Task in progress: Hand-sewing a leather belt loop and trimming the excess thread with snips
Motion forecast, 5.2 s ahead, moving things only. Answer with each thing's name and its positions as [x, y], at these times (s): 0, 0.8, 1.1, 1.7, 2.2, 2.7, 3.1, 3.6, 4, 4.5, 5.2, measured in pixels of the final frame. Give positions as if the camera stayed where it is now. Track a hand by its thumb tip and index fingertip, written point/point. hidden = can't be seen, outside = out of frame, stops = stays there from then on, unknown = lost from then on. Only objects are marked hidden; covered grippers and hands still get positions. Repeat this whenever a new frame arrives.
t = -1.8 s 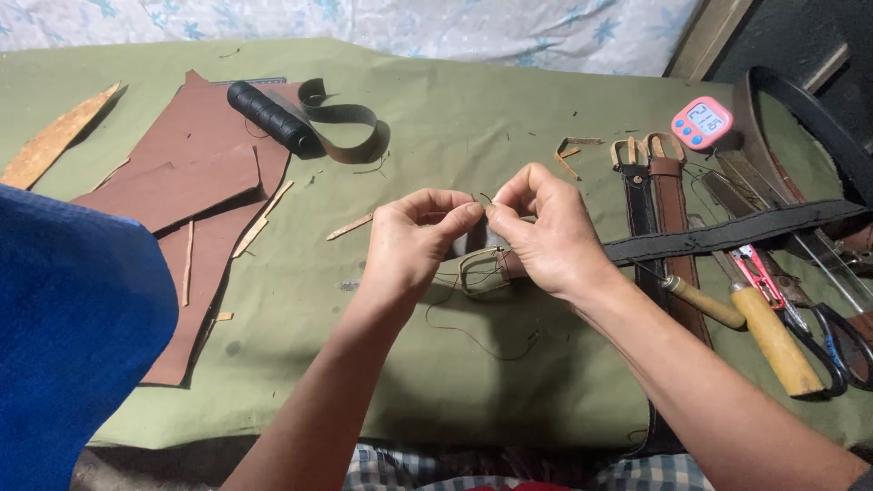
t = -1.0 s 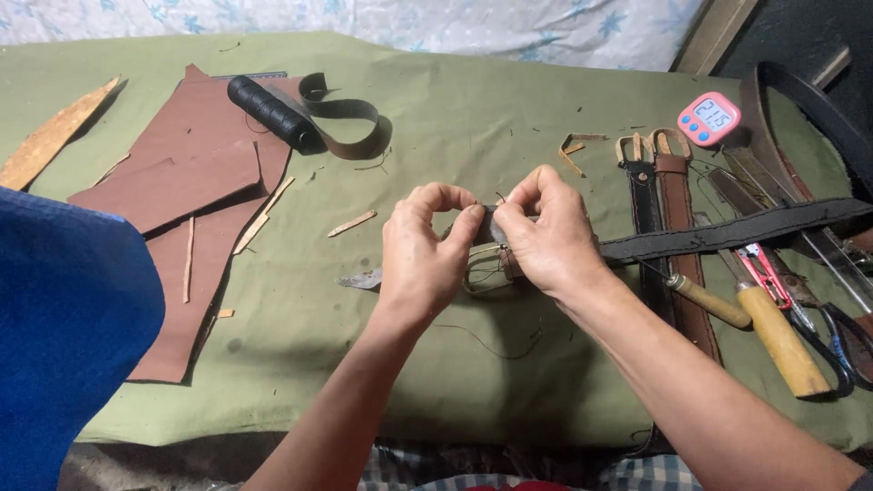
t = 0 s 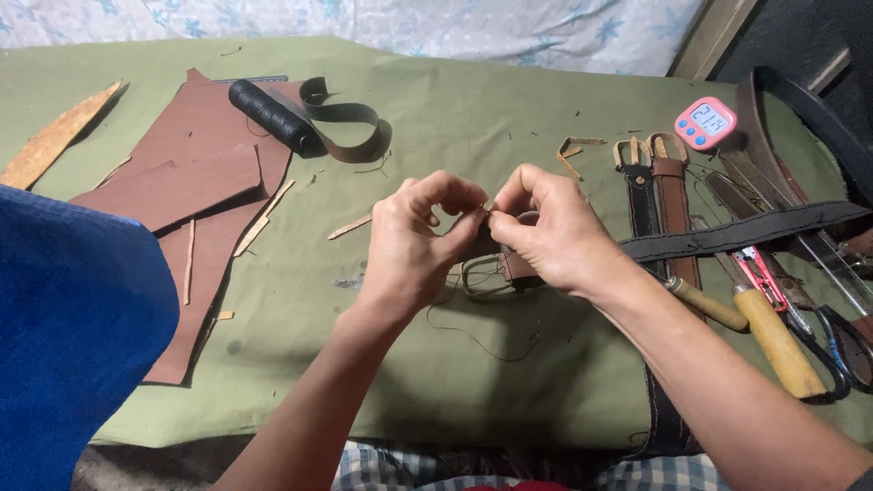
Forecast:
short dark sewing thread: [488, 206] [483, 208] [474, 207] [482, 207] [488, 210] [491, 214] [482, 210] [480, 208] [476, 212] [471, 216] [473, 209]
left hand: [484, 217]/[484, 202] [474, 211]/[472, 207] [456, 204]/[454, 198] [478, 216]/[470, 210] [481, 221]/[481, 216] [481, 226]/[484, 221] [475, 222]/[479, 206] [479, 215]/[470, 216] [470, 218]/[467, 216] [476, 225]/[464, 236] [473, 218]/[468, 209]
right hand: [482, 220]/[492, 213] [483, 224]/[489, 220] [493, 216]/[495, 211] [486, 225]/[488, 218] [490, 222]/[494, 215] [483, 222]/[491, 215] [482, 225]/[488, 219] [480, 220]/[489, 216] [476, 217]/[483, 213] [480, 221]/[462, 208] [480, 218]/[472, 211]

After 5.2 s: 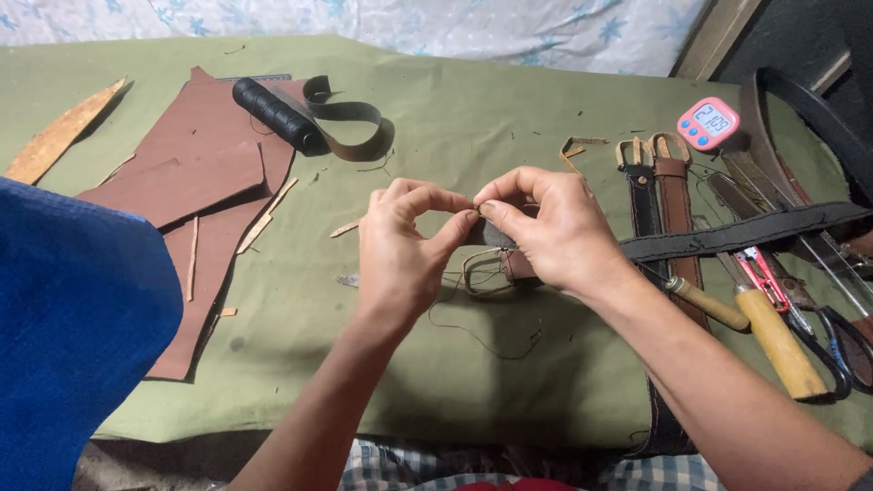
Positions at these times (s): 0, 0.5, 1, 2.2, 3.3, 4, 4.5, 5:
short dark sewing thread: [476, 207] [477, 205] [475, 207] [473, 209] [421, 195] [465, 221] [469, 217] [474, 212]
left hand: [476, 216]/[471, 207] [476, 213]/[474, 211] [468, 215]/[466, 215] [474, 213]/[470, 219] [414, 189]/[417, 194] [442, 209]/[438, 189] [473, 226]/[463, 217] [479, 228]/[474, 220]
right hand: [483, 216]/[475, 209] [486, 210]/[479, 200] [490, 209]/[479, 198] [480, 213]/[477, 209] [555, 184]/[545, 182] [485, 224]/[469, 206] [491, 215]/[473, 192] [482, 209]/[477, 200]

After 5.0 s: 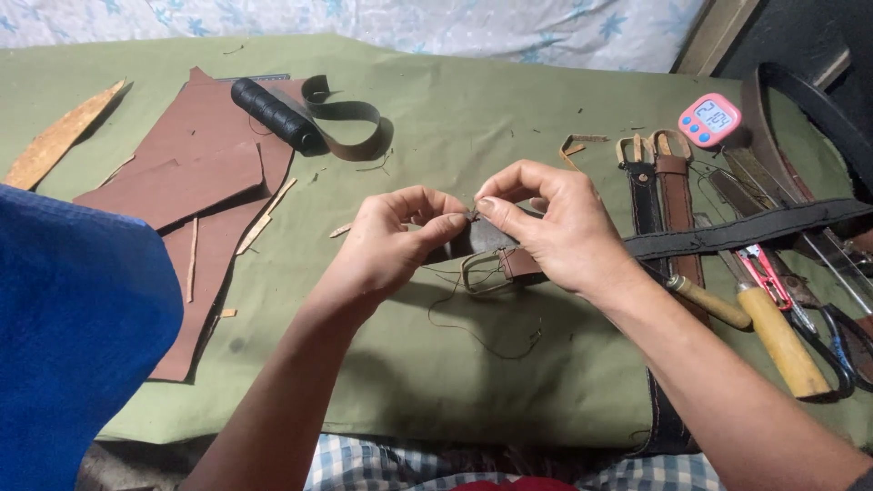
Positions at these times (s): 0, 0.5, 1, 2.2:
left hand: [477, 228]/[473, 220] [468, 210]/[471, 209] [479, 227]/[464, 214] [465, 188]/[480, 206]
right hand: [481, 209]/[475, 200] [488, 209]/[490, 207] [495, 203]/[493, 197] [482, 214]/[493, 218]

